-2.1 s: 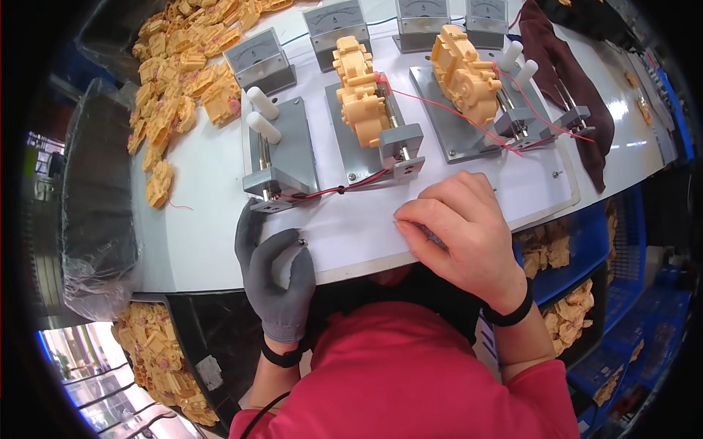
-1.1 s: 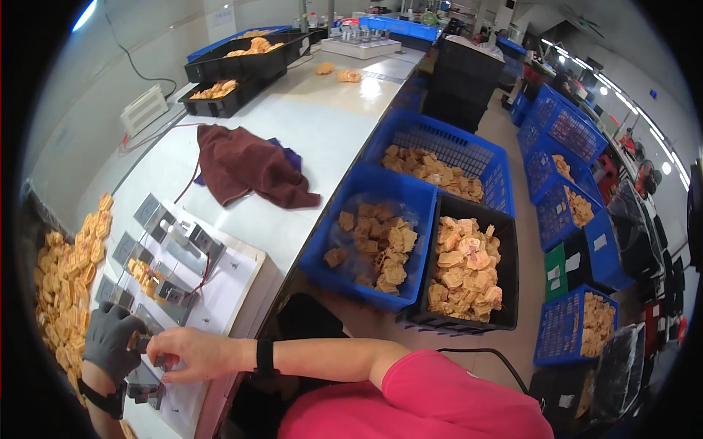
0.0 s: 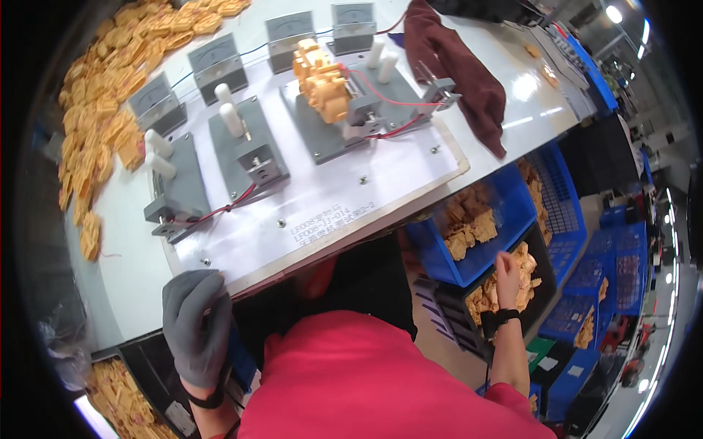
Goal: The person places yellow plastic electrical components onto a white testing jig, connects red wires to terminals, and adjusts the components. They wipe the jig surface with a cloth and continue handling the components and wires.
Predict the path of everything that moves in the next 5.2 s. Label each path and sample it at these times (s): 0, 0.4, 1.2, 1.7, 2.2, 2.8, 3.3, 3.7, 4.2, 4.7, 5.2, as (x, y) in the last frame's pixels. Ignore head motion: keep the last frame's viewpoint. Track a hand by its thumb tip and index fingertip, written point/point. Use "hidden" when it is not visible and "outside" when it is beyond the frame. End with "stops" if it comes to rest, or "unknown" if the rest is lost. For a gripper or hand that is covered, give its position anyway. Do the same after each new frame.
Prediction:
left hand: (216, 299)/(215, 280) (229, 276)/(224, 259) (236, 277)/(230, 263) (235, 273)/(227, 259) (251, 313)/(247, 288) (246, 107)/(289, 44) (244, 191)/(294, 105) (234, 220)/(272, 161) (272, 292)/(274, 270) (314, 300)/(294, 267) (323, 304)/(299, 271)
right hand: (499, 257)/(497, 256) (383, 189)/(380, 174) (378, 188)/(376, 175) (375, 186)/(376, 178) (386, 161)/(400, 128) (369, 156)/(388, 130) (359, 164)/(368, 145) (359, 160)/(381, 127) (366, 163)/(386, 140) (427, 163)/(437, 132) (425, 164)/(445, 120)

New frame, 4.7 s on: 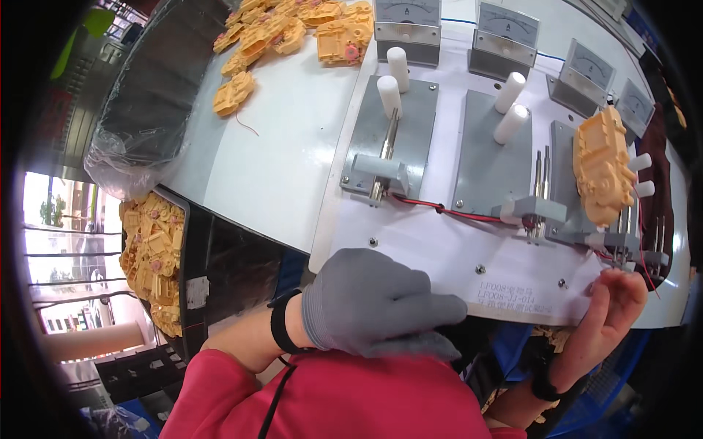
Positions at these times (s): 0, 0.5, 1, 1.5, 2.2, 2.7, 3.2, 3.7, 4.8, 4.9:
yellow plastic gearbox with red wire: (603, 167) (603, 167) (603, 167) (603, 167) (603, 167) (590, 167) (601, 165) (589, 371) hidden hidden
yellow plastic gearbox with red wire: hidden hidden hidden hidden hidden hidden hidden hidden (295, 52) (267, 60)
gray sliding probe plunger: (617, 263) (617, 263) (617, 263) (617, 263) (617, 263) (609, 271) (605, 273) hidden (615, 261) (615, 261)
left hand: (440, 348)/(451, 310) (444, 359)/(453, 319) (447, 353)/(453, 315) (445, 335)/(454, 307) (427, 377)/(458, 361) (560, 154)/(597, 146) (576, 144)/(612, 158) (553, 388)/(617, 348) (306, 71)/(285, 40) (285, 79)/(266, 54)
right hand: (597, 290)/(623, 272) (601, 299)/(635, 267) (615, 290)/(634, 268) (622, 287)/(621, 286) (588, 260)/(624, 228) (577, 265)/(602, 245) (581, 264)/(600, 251) (551, 366)/(610, 327) (539, 324)/(550, 312) (490, 317)/(503, 298)

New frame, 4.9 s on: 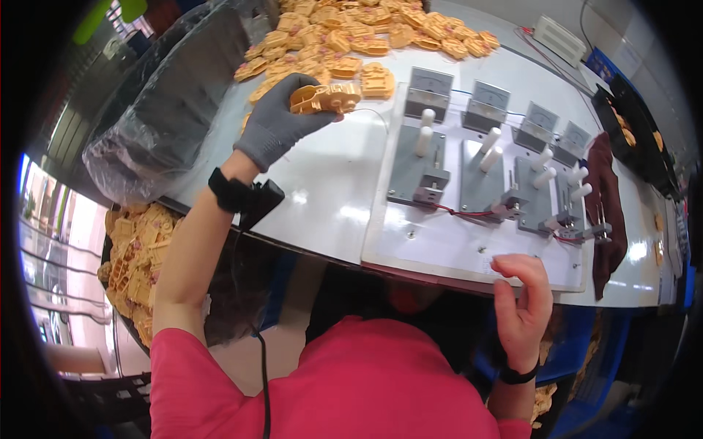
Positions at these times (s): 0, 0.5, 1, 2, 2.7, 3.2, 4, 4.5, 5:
yellow plastic gearbox with red wire: (325, 99) (302, 171) (312, 145) (368, 117) (415, 99) (426, 136) (424, 141) stops
yellow plastic gearbox with red wire: (246, 122) (246, 122) (246, 122) (246, 122) (246, 122) (246, 122) (277, 140) (316, 104) (508, 183)
gray sliding probe plunger: (428, 196) (428, 196) (426, 197) (428, 215) (428, 214) (431, 196) stops
left hand: (338, 117)/(316, 93) (275, 162)/(302, 142) (283, 142)/(304, 123) (342, 100)/(358, 109) (429, 118)/(412, 78) (413, 145)/(423, 120) (275, 152)/(264, 132) (290, 125)/(308, 94) (473, 184)/(469, 146)
right hand: (493, 283)/(502, 261) (439, 231)/(450, 186) (432, 232)/(441, 190) (416, 243)/(424, 207) (416, 244)/(424, 208) (426, 236)/(442, 206) (419, 240)/(426, 232) (519, 244)/(539, 229) (498, 244)/(543, 175)

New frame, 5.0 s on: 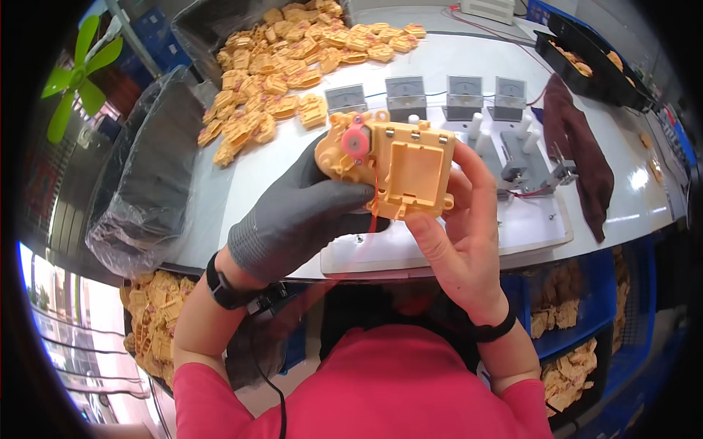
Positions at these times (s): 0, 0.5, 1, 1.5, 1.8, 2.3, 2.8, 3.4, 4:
yellow plastic gearbox with red wire: (387, 165) (369, 122) (349, 87) (364, 76) (369, 77) (419, 120) (417, 150) (418, 142) (418, 142)
yellow plastic gearbox with red wire: (210, 133) (210, 133) (210, 133) (210, 133) (210, 133) (210, 133) (210, 133) (210, 133) (234, 161)
gray sliding probe plunger: (441, 188) (441, 188) (442, 191) (444, 208) (445, 207) (446, 209) (440, 193) stops
left hand: (361, 177)/(373, 144) (329, 95)/(363, 99) (330, 52)/(340, 94) (344, 51)/(360, 85) (358, 51)/(360, 83) (441, 120)/(415, 92) (431, 137)/(428, 110) (242, 150)/(223, 135) (243, 180)/(233, 157)
right hand: (412, 222)/(448, 142) (457, 193)/(467, 153) (438, 211)/(446, 179) (436, 219)/(443, 198) (435, 221)/(444, 199) (435, 223)/(443, 201) (439, 213)/(453, 184) (435, 225)/(441, 220) (442, 231)/(444, 222)

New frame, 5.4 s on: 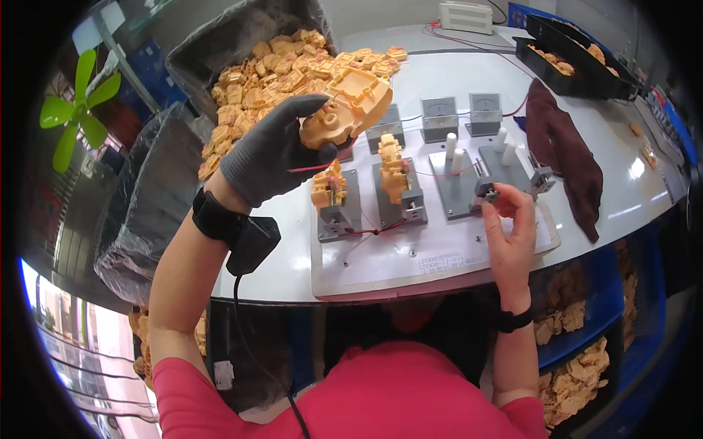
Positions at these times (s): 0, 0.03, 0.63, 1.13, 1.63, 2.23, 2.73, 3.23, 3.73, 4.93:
yellow plastic gearbox with red wire: (346, 110) (353, 106) (393, 100) (404, 86) (425, 106) (433, 101) (455, 120) (465, 129) hidden (465, 159)
gray sliding probe plunger: (488, 193) (488, 194) (490, 196) (495, 210) (494, 209) (497, 206) (497, 204) stops
left hand: (329, 158)/(332, 102) (334, 155)/(339, 98) (371, 73)/(376, 102) (393, 59)/(390, 89) (421, 81)/(415, 105) (441, 73)/(424, 100) (467, 92)/(454, 109) (465, 121)/(453, 119) (477, 166)/(460, 155) (341, 274)/(342, 251)
right hand: (489, 208)/(499, 189) (488, 208)/(498, 189) (485, 212)/(497, 190) (484, 219)/(496, 209) (484, 218)/(495, 208) (487, 213)/(498, 203) (492, 210)/(502, 201) (494, 210)/(502, 200) (494, 210)/(503, 202) (494, 243)/(496, 235)

